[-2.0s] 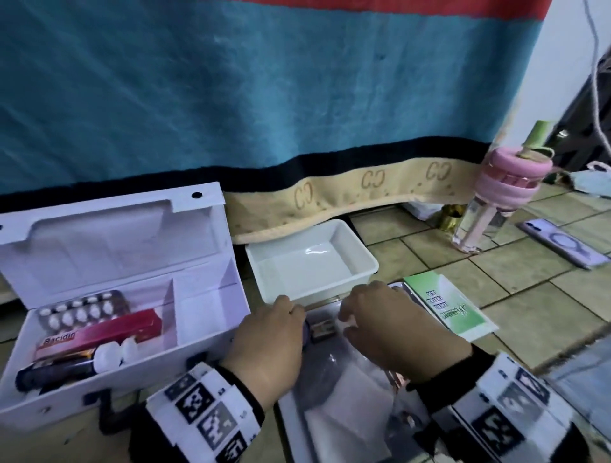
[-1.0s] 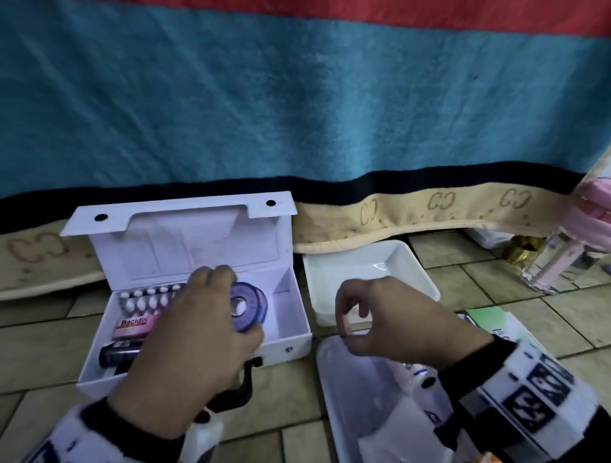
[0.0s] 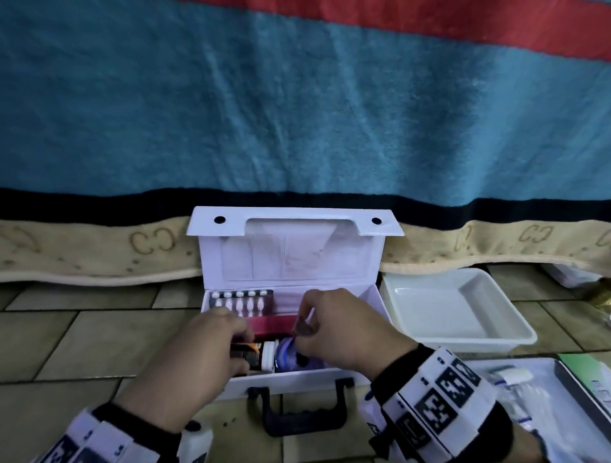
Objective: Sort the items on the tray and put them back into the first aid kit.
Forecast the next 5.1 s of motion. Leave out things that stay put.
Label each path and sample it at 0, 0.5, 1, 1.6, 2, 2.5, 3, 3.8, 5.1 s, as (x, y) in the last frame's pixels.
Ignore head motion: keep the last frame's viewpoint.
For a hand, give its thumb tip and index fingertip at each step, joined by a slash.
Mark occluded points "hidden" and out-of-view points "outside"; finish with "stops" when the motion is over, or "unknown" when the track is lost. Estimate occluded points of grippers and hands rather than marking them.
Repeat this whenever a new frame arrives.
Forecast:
small clear case with metal piece: (304, 329) (299, 343) (298, 349) (296, 355) (302, 355) (299, 356) stops
black and orange tube with white cap: (250, 356) (247, 356) (250, 358) (256, 355) (261, 356) (262, 352) (259, 349) (221, 352) (221, 352)
wrapped bandage roll with blue label: (511, 406) (511, 406) (511, 406) (511, 406) (511, 406) (511, 406) (511, 406) (511, 406) (471, 352)
left hand: (257, 356)/(263, 327) (257, 350)/(263, 328) (257, 356)/(261, 334) (270, 332)/(276, 295) (281, 343)/(278, 301) (284, 347)/(277, 299) (282, 355)/(271, 306) (480, 405)/(466, 372) (463, 368)/(468, 357)
right hand: (294, 339)/(297, 321) (286, 354)/(288, 327) (301, 342)/(305, 333) (301, 357)/(283, 329) (300, 357)/(303, 336) (290, 365)/(295, 338) (310, 341)/(299, 320) (605, 415)/(602, 400) (465, 376)/(461, 341)

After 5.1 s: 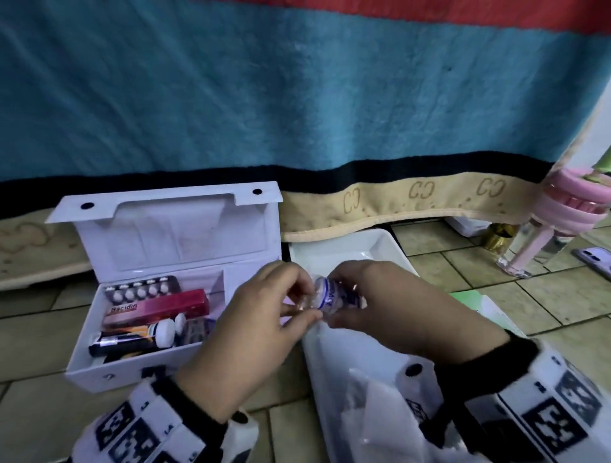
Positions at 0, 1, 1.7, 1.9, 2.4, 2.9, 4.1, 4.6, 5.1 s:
wrapped bandage roll with blue label: (329, 296) (249, 319) (247, 316) (246, 314) (242, 310) (237, 314) (244, 300) (245, 299) (256, 314)
left hand: (319, 311)/(314, 299) (211, 344)/(200, 344) (211, 343)/(200, 348) (210, 341)/(200, 346) (211, 343)/(199, 345) (210, 342)/(201, 343) (206, 339)/(200, 340) (210, 278)/(215, 282) (237, 293)/(258, 289)
right hand: (318, 317)/(321, 287) (262, 308)/(246, 305) (245, 314)/(248, 309) (244, 319)/(250, 310) (247, 310)/(247, 308) (245, 303)/(252, 309) (257, 315)/(259, 303) (262, 309)/(258, 282) (270, 298)/(272, 292)

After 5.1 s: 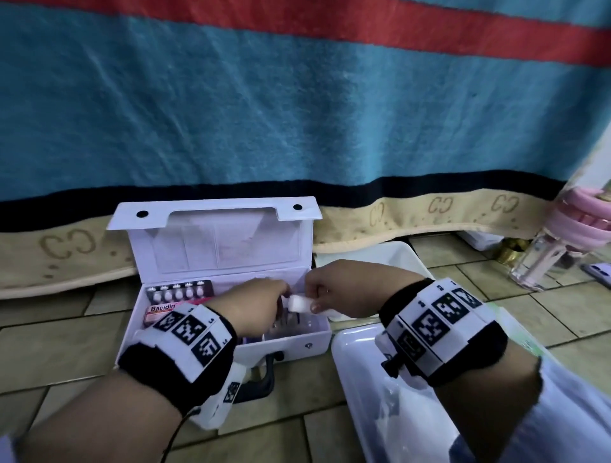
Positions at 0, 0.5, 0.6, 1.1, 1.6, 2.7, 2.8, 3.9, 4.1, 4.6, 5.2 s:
long white gauze roll: (301, 305) (277, 334) (294, 331) stops
short white gauze roll: (430, 329) (430, 329) (430, 329) (430, 329) (428, 332) (409, 344) (410, 346) (282, 321) stops
folded white dressing in clear packet: hidden hidden hidden (412, 462) (412, 462) (412, 462) (412, 462) (412, 462) (412, 462) (412, 462) outside
left hand: (272, 302)/(289, 298) (256, 299)/(286, 295) (264, 300)/(285, 297) (303, 308)/(308, 306) (380, 330)/(379, 325) (280, 322)/(283, 316) (279, 321)/(283, 315) (282, 330)/(274, 308) (281, 331)/(272, 308) (335, 318)/(326, 307) outside/(398, 382)
right hand: (307, 307)/(308, 301) (293, 318)/(287, 317) (293, 318)/(286, 321) (421, 289)/(411, 281) (430, 327)/(416, 318) (413, 342)/(406, 344) (406, 336)/(397, 339) (285, 304)/(271, 302) (285, 300)/(273, 300) (394, 258)/(367, 260) (429, 456)/(409, 396)

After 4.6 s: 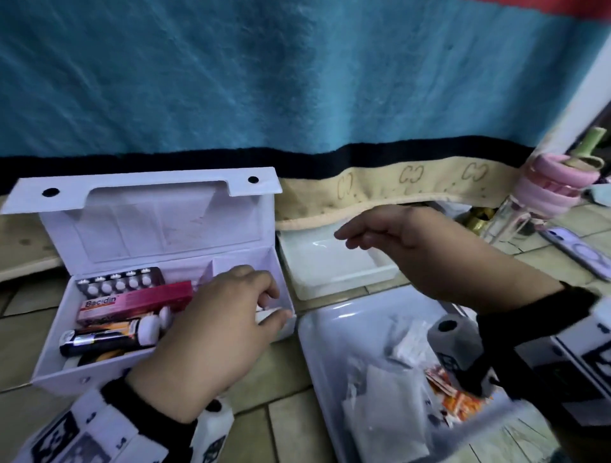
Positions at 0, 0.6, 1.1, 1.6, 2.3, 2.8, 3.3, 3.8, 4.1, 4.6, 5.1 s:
gauze pad in clear packet: (394, 401) (391, 404) (394, 395) (400, 339) (257, 265) (235, 279) (235, 287) (235, 287) (235, 287) hidden hidden
folded white dressing in clear packet: (382, 437) (381, 453) (377, 437) (362, 353) (147, 276) (140, 273) (154, 276) (194, 229) (236, 253) (255, 274) (253, 278)
left hand: (298, 304)/(288, 292) (375, 446)/(367, 361) (383, 427)/(381, 356) (358, 345)/(367, 300) (141, 284)/(140, 274) (135, 280)/(135, 269) (153, 281)/(155, 271) (181, 231)/(188, 223) (217, 243)/(224, 233) (229, 258)/(242, 244) (221, 291)/(245, 286)
right hand: (361, 235)/(331, 238) (397, 434)/(378, 376) (393, 417)/(368, 348) (386, 365)/(409, 350) (274, 249)/(259, 240) (265, 274)/(245, 280) (228, 300)/(250, 299) (241, 304)/(239, 293) (255, 301)/(241, 298) (264, 302)/(246, 299) (269, 311)/(245, 303)

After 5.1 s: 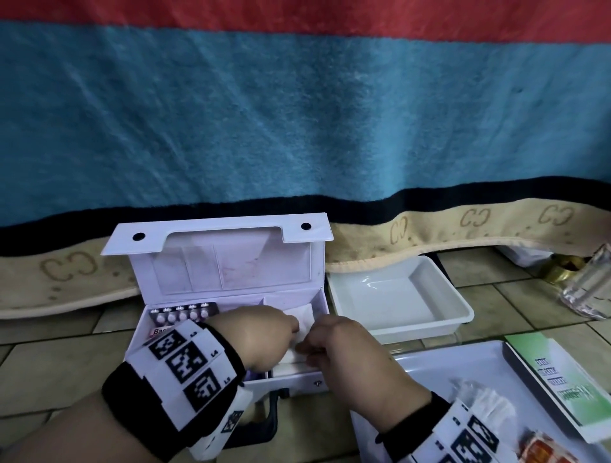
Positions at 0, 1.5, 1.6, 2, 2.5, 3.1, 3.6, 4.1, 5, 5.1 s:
short white gauze roll: (291, 356) (290, 350) (292, 347) (296, 343) hidden hidden (303, 351) stops
bag of cotton swabs: (487, 406) (487, 406) (487, 406) (487, 406) (487, 406) (487, 406) (487, 406) (487, 406) (411, 326) (357, 303)
bunch of orange plasters: (548, 452) (548, 452) (548, 452) (548, 452) (548, 452) (548, 452) outside (508, 461) outside outside
white alcohol pad sachet: outside outside outside outside outside outside outside (438, 439) stops
left hand: (269, 333)/(291, 328) (271, 359)/(292, 331) (270, 357)/(292, 331) (286, 335)/(299, 321) (301, 358)/(294, 355) (340, 341)/(333, 323) outside (415, 451)/(425, 431) (306, 347)/(297, 302) (315, 357)/(303, 314)
right hand: (315, 360)/(290, 348) (301, 351)/(296, 317) (307, 348)/(302, 314) (344, 348)/(337, 323) (389, 369)/(387, 354) (525, 359)/(522, 339) outside (513, 456)/(484, 407) (402, 337)/(379, 296) (351, 306)/(346, 267)

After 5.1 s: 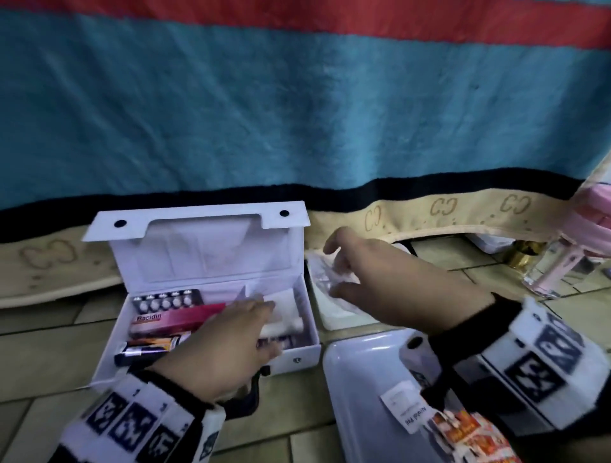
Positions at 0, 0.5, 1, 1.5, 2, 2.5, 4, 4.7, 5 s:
bag of cotton swabs: (329, 280) (257, 301) (263, 307) (270, 328) (270, 328) hidden hidden hidden hidden
green and white leaflet: hidden hidden hidden hidden (517, 342) (458, 290) (141, 291) (138, 302) (135, 299)
white card with printed table: hidden hidden hidden hidden hidden (456, 311) (178, 157) (182, 219) (165, 244)
white first aid case: (212, 291) (212, 291) (212, 291) (212, 291) (212, 291) (212, 291) (233, 290) stops
left hand: (293, 334)/(283, 297) (275, 344)/(285, 311) (269, 342)/(283, 303) (412, 342)/(399, 315) (500, 358)/(480, 333) (433, 250)/(441, 275) (116, 268)/(122, 263) (111, 282)/(113, 282) (113, 278)/(106, 281)
right hand: (324, 284)/(321, 249) (269, 293)/(261, 289) (286, 303)/(269, 307) (480, 306)/(459, 292) (527, 381)/(522, 370) (533, 325)/(511, 298) (204, 170)/(191, 161) (207, 200)/(207, 202) (199, 222)/(186, 230)

